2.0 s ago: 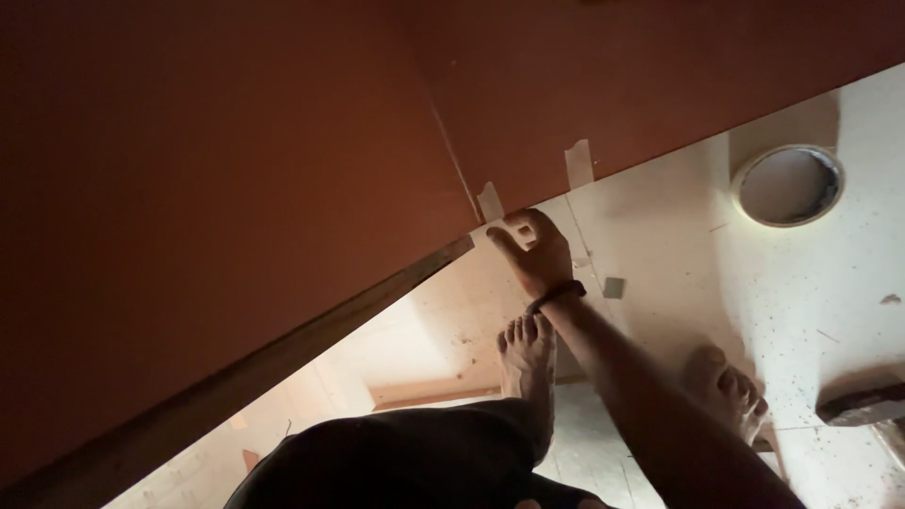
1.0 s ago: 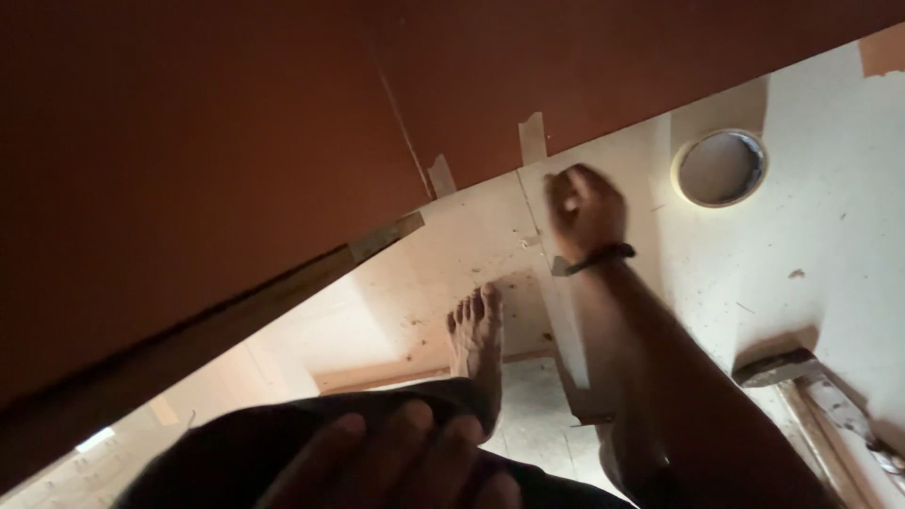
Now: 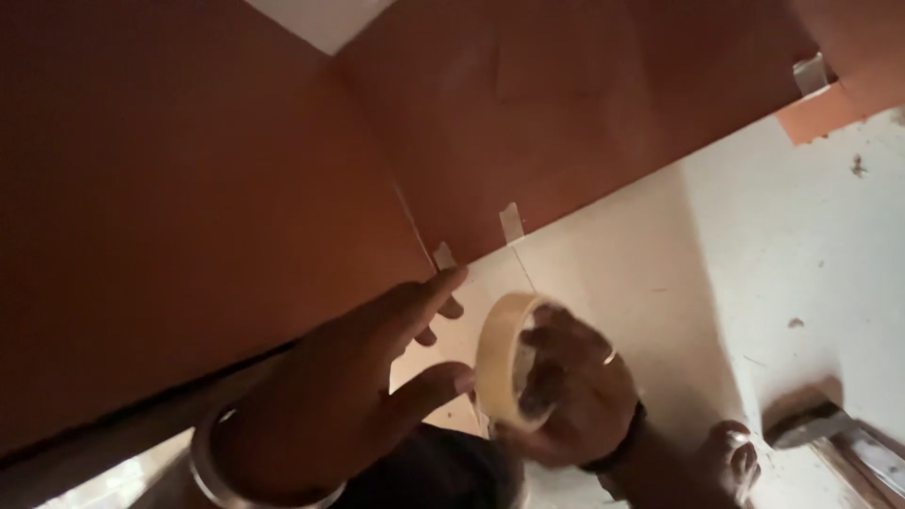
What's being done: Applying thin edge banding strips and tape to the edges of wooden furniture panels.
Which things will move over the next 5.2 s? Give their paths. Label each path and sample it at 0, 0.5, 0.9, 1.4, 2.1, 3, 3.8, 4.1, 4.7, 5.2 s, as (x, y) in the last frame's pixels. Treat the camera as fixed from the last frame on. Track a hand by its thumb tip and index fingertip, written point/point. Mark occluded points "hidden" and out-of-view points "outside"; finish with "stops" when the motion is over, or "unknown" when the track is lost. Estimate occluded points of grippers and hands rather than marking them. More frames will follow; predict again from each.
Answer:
masking tape roll: (515, 361) (447, 383) (462, 376) (474, 356) (511, 330) (486, 339) (486, 336) (485, 337) (475, 274) (493, 291)
left hand: (468, 381)/(462, 273) (415, 411)/(420, 361) (445, 383)/(431, 374) (457, 356)/(450, 304) (457, 294)/(448, 284) (463, 335)/(444, 331) (454, 332)/(448, 326) (462, 334)/(448, 334) (462, 301)/(445, 265) (450, 294)/(431, 246)
right hand: (499, 400)/(521, 354) (456, 441)/(475, 422) (463, 431)/(460, 395) (475, 405)/(481, 379) (484, 368)/(495, 366) (473, 393)/(480, 373) (473, 394)/(479, 376) (469, 390)/(476, 372) (444, 279)/(452, 285) (466, 296)/(474, 302)

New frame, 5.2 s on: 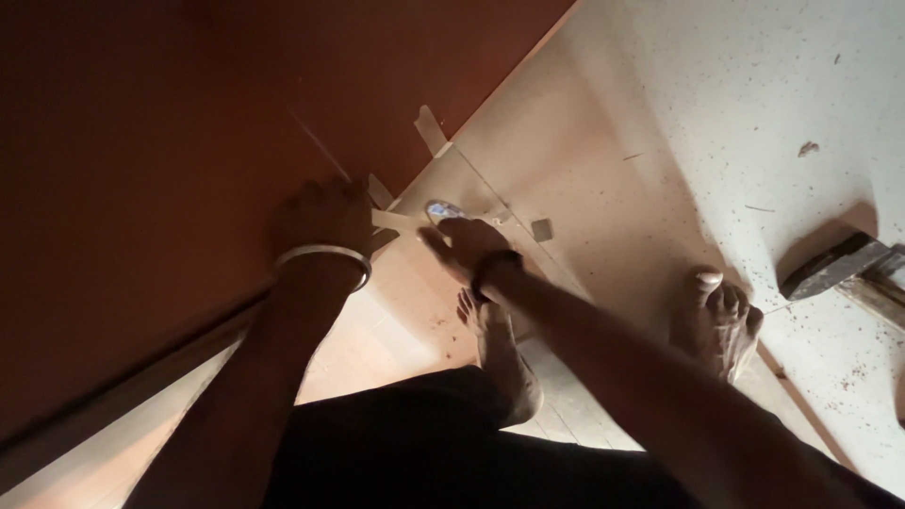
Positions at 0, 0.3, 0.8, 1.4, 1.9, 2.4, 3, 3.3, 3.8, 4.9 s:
masking tape roll: (443, 216) (496, 188) (490, 173) (563, 74) stops
long masking tape strip: (394, 222) (443, 215) (456, 227) (465, 294) (449, 290) (411, 275) (381, 213) (384, 215) (382, 209) (391, 199)
left hand: (394, 233)/(359, 187) (413, 227)/(401, 225) (436, 271)/(428, 272) (475, 344)/(470, 344) (511, 322)/(511, 321) (474, 278)/(488, 278) (426, 189)/(440, 183) (429, 190)/(442, 181) (427, 185)/(437, 176) (418, 169)/(430, 142)
right hand: (423, 228)/(442, 230) (489, 214)/(497, 209) (494, 182)/(513, 176) (607, 225)/(620, 157) (494, 211)/(510, 203) (409, 227)/(434, 219) (371, 200)/(376, 194) (371, 199)/(377, 192) (368, 194)/(374, 190) (371, 170)/(380, 165)

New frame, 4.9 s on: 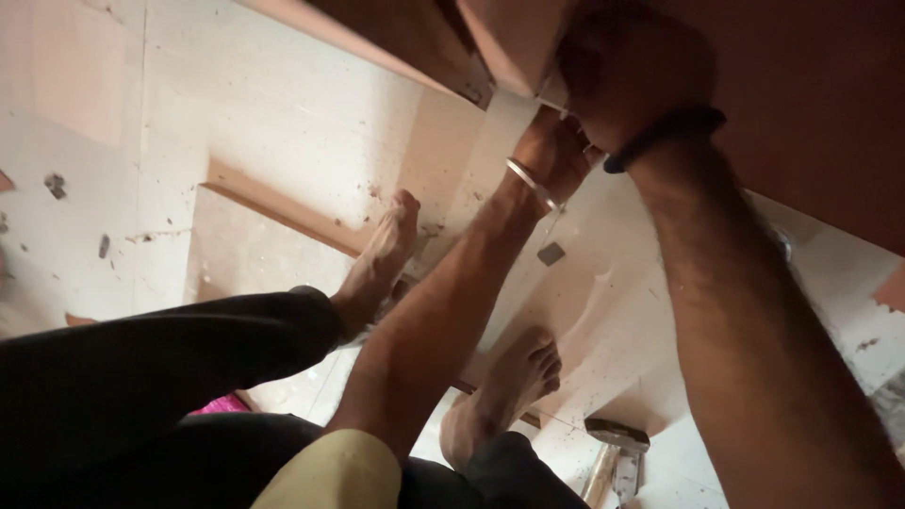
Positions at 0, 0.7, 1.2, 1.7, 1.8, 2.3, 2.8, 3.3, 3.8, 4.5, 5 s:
masking tape roll: (781, 245) (781, 245) (781, 245) (781, 245) (781, 245) (781, 245) (716, 283) (774, 352) (786, 327) (725, 341) (712, 353)
long masking tape strip: (553, 93) (551, 76) (568, 80) (565, 77) (563, 78) (551, 79) stops
left hand: (560, 83)/(592, 81) (548, 101)/(560, 98) (541, 95)/(549, 98) (553, 64)/(558, 90) (557, 60)/(559, 85) (679, 189)/(667, 188) (694, 308)/(712, 216) (711, 329)/(737, 285) (703, 315)/(714, 296) (666, 269)/(651, 266) (686, 261)/(677, 255)
right hand: (586, 47)/(587, 53) (569, 52)/(585, 53) (555, 43)/(597, 22) (784, 132)/(808, 117) (810, 214)/(830, 215) (685, 292)/(735, 266) (652, 317)/(669, 300) (788, 385)/(712, 380) (700, 343)/(717, 308) (649, 334)/(633, 329) (664, 331)/(630, 338)

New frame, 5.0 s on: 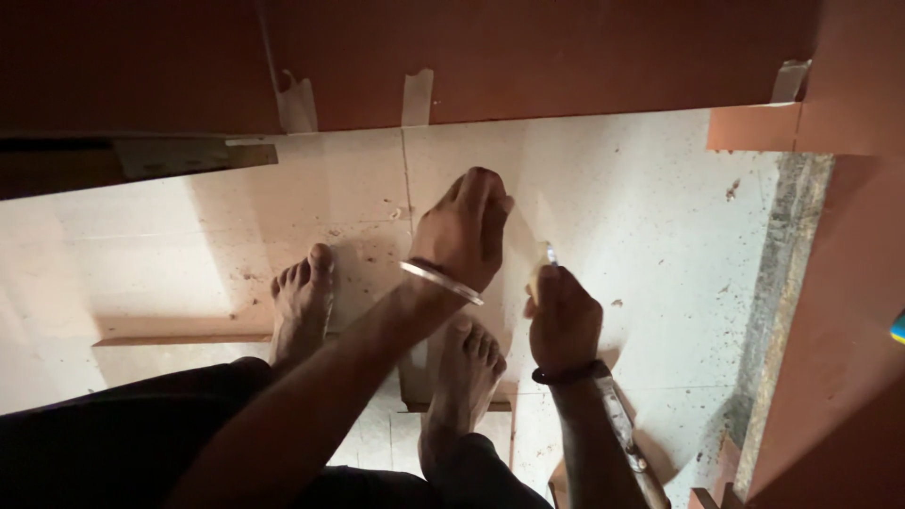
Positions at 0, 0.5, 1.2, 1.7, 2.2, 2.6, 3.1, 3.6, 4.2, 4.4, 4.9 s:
masking tape roll: (543, 276) (577, 296) (727, 307) stops
short pointed masking tape strip: (522, 233) (514, 181) (610, 155) (610, 129) (609, 111) (608, 110) (624, 93) (610, 96) stops
left hand: (506, 200)/(500, 198) (490, 140)/(484, 140) (596, 137)/(599, 134) (591, 109)/(599, 106) (593, 98)/(613, 83) (593, 85)/(600, 63) (534, 82)/(518, 10) (413, 191)/(402, 169) (341, 124)/(354, 124) (327, 125)/(341, 125) (415, 130)/(428, 132)
right hand: (547, 268)/(528, 289) (546, 307)/(559, 297) (579, 174)/(567, 170) (582, 122)/(566, 127) (573, 107)/(562, 98) (568, 96)/(560, 93) (598, 98)/(571, 110) (591, 96)/(564, 120) (587, 104)/(571, 124) (630, 105)/(616, 107) (690, 131)/(647, 119)

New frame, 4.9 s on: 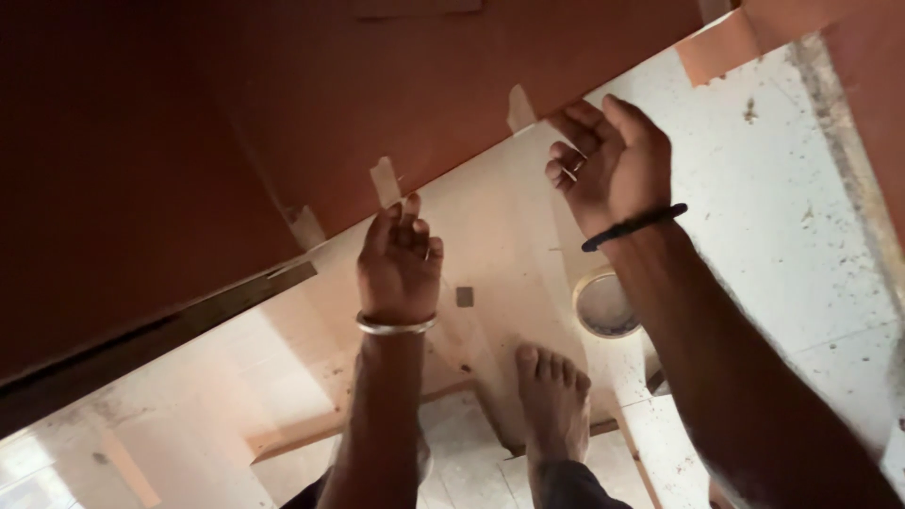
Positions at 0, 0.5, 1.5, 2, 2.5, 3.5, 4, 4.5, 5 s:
masking tape roll: (607, 303) (607, 303) (580, 302) (542, 303) (482, 285) (574, 274) (544, 286) (501, 303) (501, 303)
masking tape strip: hidden hidden hidden hidden hidden (252, 292) (437, 264) (427, 200) (422, 193)
left hand: (385, 208)/(395, 206) (444, 176)/(463, 165) (482, 268)/(481, 252) (533, 300)/(526, 270) (495, 276)/(491, 264) (370, 268)/(364, 274) (409, 256)/(399, 258) (420, 215)/(406, 200) (401, 176)/(388, 166)
right hand: (617, 94)/(575, 103) (613, 100)/(586, 110) (560, 300)/(576, 274) (547, 333)/(551, 305) (512, 311)/(508, 297) (594, 288)/(593, 290) (483, 287)/(488, 252) (440, 202)/(439, 202) (427, 192)/(430, 203)

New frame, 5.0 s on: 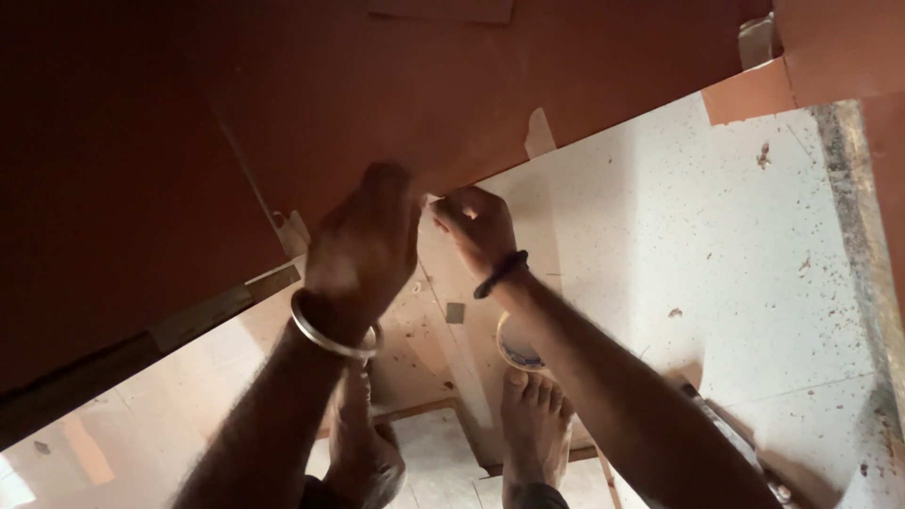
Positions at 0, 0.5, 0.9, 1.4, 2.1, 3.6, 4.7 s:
masking tape strip: (430, 204) (426, 192) (426, 191) (425, 181) (415, 162) (427, 168) (427, 168)
left hand: (415, 191)/(402, 180) (411, 175)/(400, 161) (413, 171)/(400, 162) (408, 153)/(396, 139) (391, 140)/(354, 107) (331, 506)/(341, 435) (488, 215)/(491, 191)
right hand: (433, 201)/(434, 213) (436, 211)/(436, 210) (436, 195)/(431, 198) (438, 203)/(435, 198) (415, 180)/(425, 206) (537, 384)/(540, 354) (528, 371)/(530, 345)

